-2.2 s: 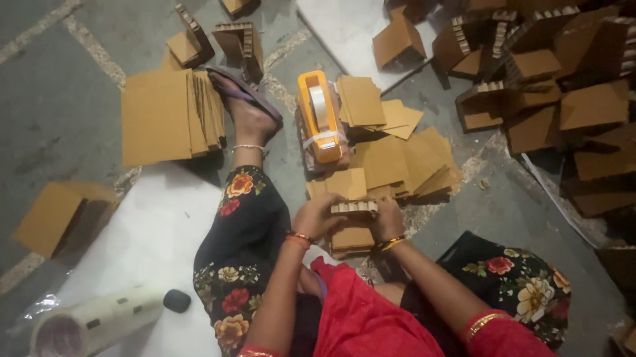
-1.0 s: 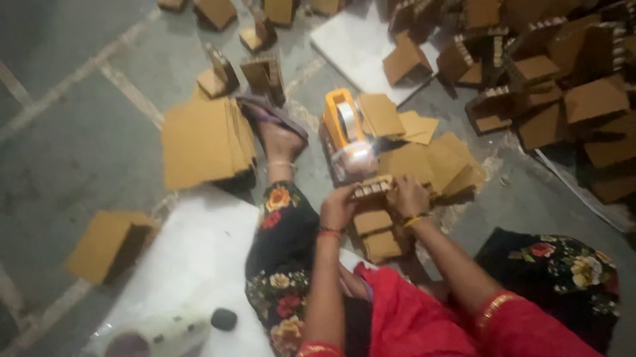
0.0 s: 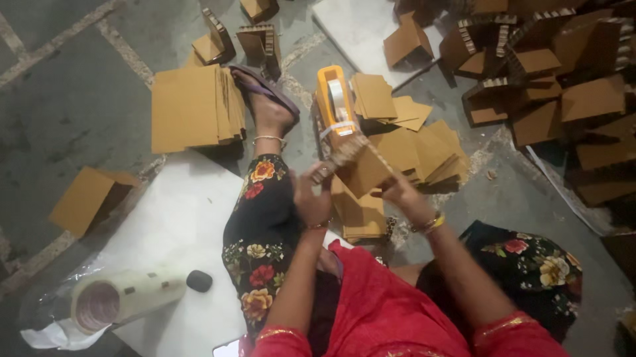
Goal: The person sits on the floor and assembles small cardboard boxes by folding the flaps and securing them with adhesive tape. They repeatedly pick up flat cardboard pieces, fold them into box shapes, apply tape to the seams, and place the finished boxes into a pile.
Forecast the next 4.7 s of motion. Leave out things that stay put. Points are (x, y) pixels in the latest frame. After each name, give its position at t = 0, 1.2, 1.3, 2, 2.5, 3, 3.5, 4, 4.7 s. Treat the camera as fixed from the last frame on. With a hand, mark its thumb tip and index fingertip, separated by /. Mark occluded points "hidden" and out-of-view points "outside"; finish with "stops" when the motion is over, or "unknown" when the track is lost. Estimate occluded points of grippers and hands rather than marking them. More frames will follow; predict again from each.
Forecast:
L-shaped honeycomb cardboard piece: (358, 167) (367, 187) (366, 187) (375, 192) (368, 187) (362, 194) (369, 191) (366, 196) (389, 216)
left hand: (330, 177)/(319, 170) (345, 185)/(353, 171) (347, 185)/(352, 169) (360, 192)/(370, 182) (355, 193)/(358, 165) (349, 190)/(352, 177) (351, 189)/(354, 177) (350, 192)/(352, 180) (368, 216)/(370, 199)
right hand: (390, 187)/(382, 175) (371, 182)/(374, 191) (371, 187)/(383, 196) (376, 179)/(377, 177) (369, 191)/(371, 172) (349, 131)/(351, 133) (372, 194)/(383, 199) (356, 159)/(364, 159) (410, 221)/(406, 204)

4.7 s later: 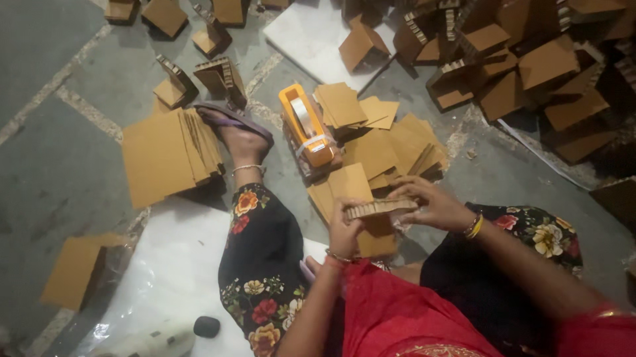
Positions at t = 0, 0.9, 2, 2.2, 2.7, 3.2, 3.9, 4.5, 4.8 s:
L-shaped honeycomb cardboard piece: (450, 85) (446, 88) (360, 221) (360, 220) (361, 221) (360, 218) (364, 211) (363, 211) (359, 209)
flat brown cardboard sheet: hidden hidden hidden hidden hidden (407, 142) (407, 142) (404, 138) (389, 135)
left hand: (360, 221)/(356, 205) (373, 222)/(359, 192) (341, 197)/(333, 173) (342, 196)/(331, 168) (340, 184)/(330, 170) (343, 212)/(344, 200) (340, 212)/(347, 193) (342, 210)/(348, 192) (336, 210)/(345, 192)
right hand: (401, 217)/(393, 200) (444, 85)/(447, 64) (364, 208)/(351, 201) (366, 208)/(351, 199) (364, 206)/(349, 199) (366, 186)/(361, 168) (378, 172)/(384, 156) (376, 167)/(383, 142) (413, 139)/(414, 127)

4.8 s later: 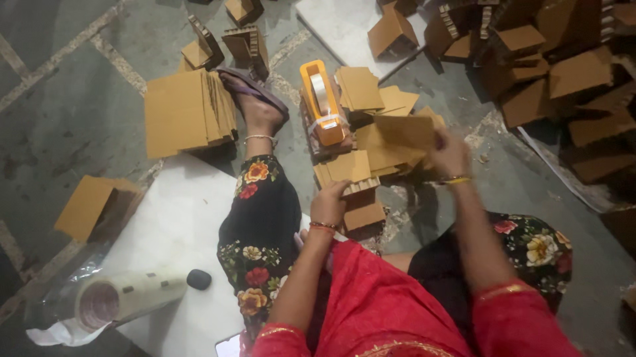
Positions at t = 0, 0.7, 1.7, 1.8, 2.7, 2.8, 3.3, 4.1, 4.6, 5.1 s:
L-shaped honeycomb cardboard piece: (362, 202) (358, 213) (352, 190) (348, 187) (351, 182) (355, 184) (357, 184) (359, 181) (359, 178) (354, 191)
flat brown cardboard sheet: (404, 134) (357, 217) hidden hidden hidden hidden hidden hidden hidden hidden
left hand: (339, 199)/(350, 183) (351, 211)/(358, 190) (351, 186)/(341, 170) (333, 177)/(341, 169) (334, 181)/(342, 165) (335, 180)/(342, 163) (335, 180)/(344, 164) (341, 183)/(344, 178) (334, 192)/(310, 178) (335, 189)/(344, 172)
right hand: (427, 143)/(431, 131) (367, 209)/(357, 197) (353, 184)/(363, 167) (355, 181)/(361, 167) (349, 156)/(350, 164) (353, 182)/(363, 192) (349, 157)/(349, 144) (376, 156)/(365, 163) (366, 175)/(372, 163) (346, 125)/(345, 123)

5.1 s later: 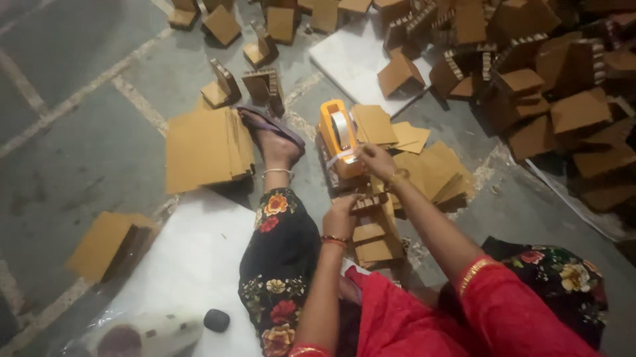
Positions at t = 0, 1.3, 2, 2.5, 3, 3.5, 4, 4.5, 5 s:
L-shaped honeycomb cardboard piece: (369, 215) (378, 212) (369, 213) (369, 200) (371, 203) (384, 211) (420, 264) hidden hidden
left hand: (350, 213)/(358, 196) (363, 212)/(371, 203) (356, 207)/(359, 195) (357, 203)/(358, 192) (357, 204)/(359, 193) (375, 218)/(378, 206) (385, 234)/(394, 226) (388, 218)/(382, 200) (384, 224)/(381, 204)
right hand: (359, 150)/(357, 149) (378, 193)/(378, 192) (371, 176)/(370, 172) (372, 199)/(372, 206) (366, 189)/(366, 175) (386, 196)/(385, 195) (438, 254)/(433, 233) outside/(459, 3) (403, 99)/(392, 91)

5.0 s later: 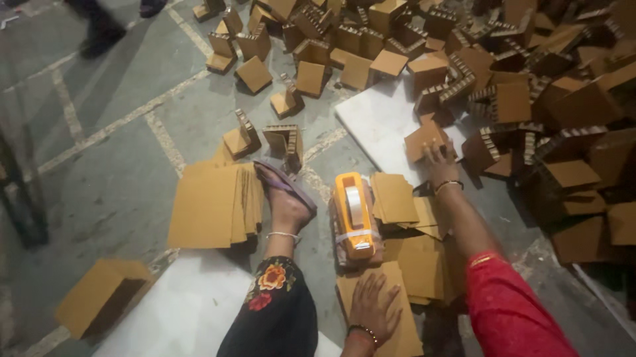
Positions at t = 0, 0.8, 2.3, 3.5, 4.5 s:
L-shaped honeycomb cardboard piece: (427, 142) (434, 291) (383, 332) (389, 328) (374, 300)
flat brown cardboard sheet: hidden hidden (422, 251) (432, 260) (432, 260)
left hand: (398, 311)/(396, 287) (376, 289)/(377, 275) (361, 316)/(369, 302) (376, 327)/(381, 304) (352, 288)/(362, 273)
right hand: (433, 168)/(422, 157) (454, 292)/(459, 259) (397, 284)/(406, 256) (398, 320)/(400, 308) (381, 283)/(381, 267)

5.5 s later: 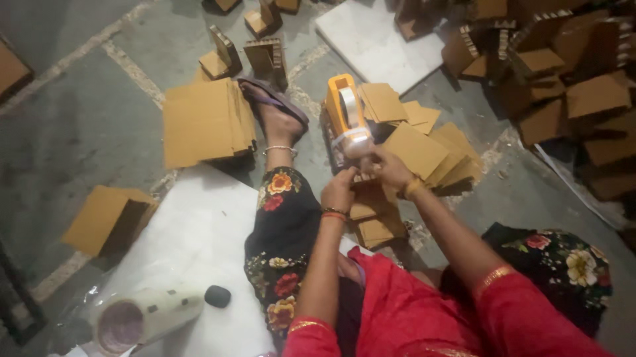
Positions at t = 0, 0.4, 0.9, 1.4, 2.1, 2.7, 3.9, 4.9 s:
L-shaped honeycomb cardboard piece: (366, 194) (381, 190) (357, 171) (367, 193) (373, 190) (376, 186) (374, 188) (389, 194)
left hand: (348, 187)/(358, 172) (365, 192)/(374, 184) (346, 178)/(323, 174) (354, 185)/(357, 171) (359, 184)/(365, 171) (359, 184)/(370, 170) (359, 184)/(363, 170) (378, 206)/(383, 188)
right hand: (361, 165)/(361, 153) (378, 179)/(376, 178) (371, 192)/(384, 164) (370, 154)/(368, 146) (378, 186)/(389, 193) (374, 164)/(375, 165) (375, 185)/(378, 189) (393, 190)/(378, 184)

